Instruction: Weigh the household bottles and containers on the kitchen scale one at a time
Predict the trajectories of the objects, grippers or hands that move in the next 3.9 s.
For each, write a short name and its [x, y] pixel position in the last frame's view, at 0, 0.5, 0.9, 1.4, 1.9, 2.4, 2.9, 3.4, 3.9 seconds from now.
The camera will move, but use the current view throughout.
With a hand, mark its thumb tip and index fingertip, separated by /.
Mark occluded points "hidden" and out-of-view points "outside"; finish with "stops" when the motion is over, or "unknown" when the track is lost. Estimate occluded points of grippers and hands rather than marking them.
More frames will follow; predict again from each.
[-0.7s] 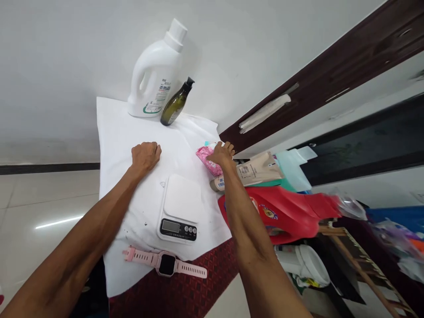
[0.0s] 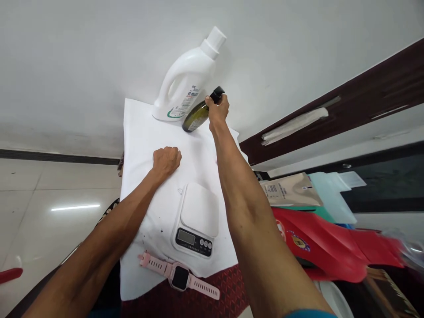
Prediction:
dark green pump bottle: [200, 113] [249, 169] [244, 222] [243, 217] [245, 195] [243, 174] [252, 173] stops
white detergent jug: [186, 81] [186, 81] [186, 81] [186, 81] [186, 81] [186, 81] [186, 81] [185, 80] [199, 104]
right hand: [208, 97]/[210, 96] [266, 161]/[266, 146] [263, 218]/[263, 203] [408, 275]/[357, 216] [274, 188]/[272, 169] [255, 161]/[268, 161] [217, 118]/[256, 97] [154, 70]/[163, 77] [217, 95]/[210, 118]

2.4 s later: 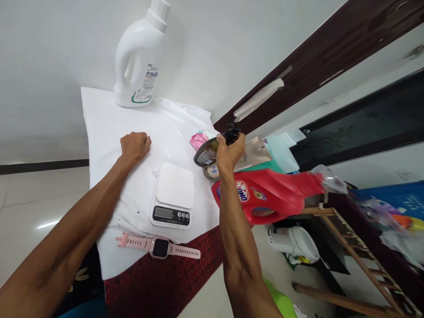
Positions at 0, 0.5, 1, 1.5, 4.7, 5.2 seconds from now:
dark green pump bottle: [212, 149] [220, 145] stops
white detergent jug: [140, 60] [140, 60] [142, 63] [159, 86] [246, 166] [254, 166]
left hand: [146, 138]/[144, 146] [145, 140]/[145, 148] [143, 145]/[148, 151] [144, 141]/[145, 147] [154, 149]/[149, 141] [152, 151]/[147, 155]
right hand: [219, 135]/[230, 132] [173, 97]/[204, 71] [102, 54]/[116, 61] [169, 74]/[170, 99] [291, 208]/[252, 187] [295, 196]/[263, 183]

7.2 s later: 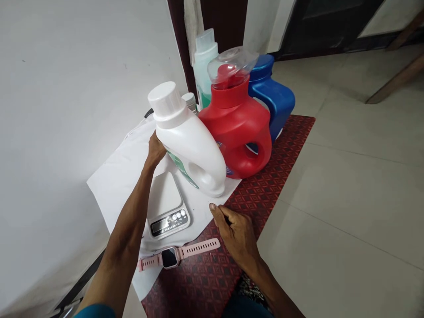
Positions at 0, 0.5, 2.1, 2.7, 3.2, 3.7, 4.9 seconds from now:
pink wet wipes pack: [153, 142] [153, 142] [153, 142] [153, 142] [153, 142] hidden [152, 195]
dark green pump bottle: [154, 122] [112, 165] [104, 164] [96, 148] stops
left hand: [173, 137]/[166, 134] [137, 168]/[123, 161] [120, 169]/[105, 170] [113, 154]/[96, 156] unknown

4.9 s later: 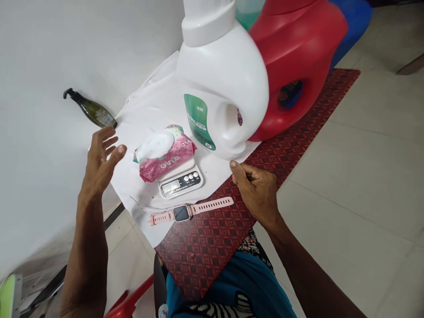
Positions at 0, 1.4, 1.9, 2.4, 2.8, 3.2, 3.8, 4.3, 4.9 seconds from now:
pink wet wipes pack: [164, 154] hidden [93, 134] stops
white detergent jug: [222, 84] [222, 84] [222, 84] [205, 71] [191, 59] [137, 83] [127, 123] [128, 122] [107, 119]
right hand: [231, 162]/[238, 187] [227, 160]/[236, 185] [230, 160]/[239, 185] [239, 159]/[244, 185] [237, 160]/[247, 185] [238, 160]/[245, 185] [232, 156]/[237, 181] [189, 129]/[198, 146] [188, 136]/[194, 151]

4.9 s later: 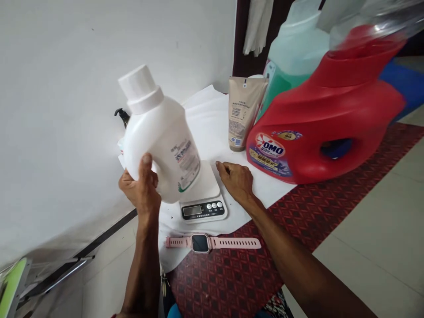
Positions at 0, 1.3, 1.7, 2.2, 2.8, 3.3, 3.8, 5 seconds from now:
white detergent jug: [160, 144] hidden [146, 106] stops
beige squeeze tube: [243, 112] [243, 112] [243, 112] [234, 107] [191, 164] [193, 166] [181, 165] [137, 126]
right hand: [217, 163]/[220, 178] [217, 161]/[215, 171] [217, 161]/[214, 170] [219, 160]/[216, 167] [218, 162]/[216, 169] stops

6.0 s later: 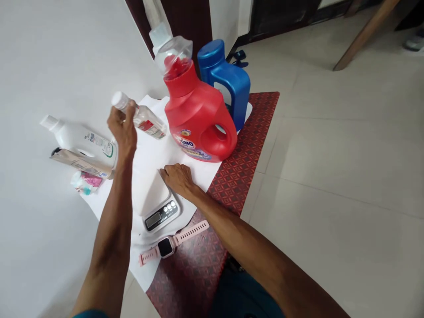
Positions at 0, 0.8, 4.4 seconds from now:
small clear bottle with white cap: [141, 117] [123, 194] [82, 186]
red OMO detergent jug: [199, 117] [199, 117] [128, 107]
left hand: [134, 101]/[133, 107] [121, 186]/[119, 180] [89, 113]/[128, 152]

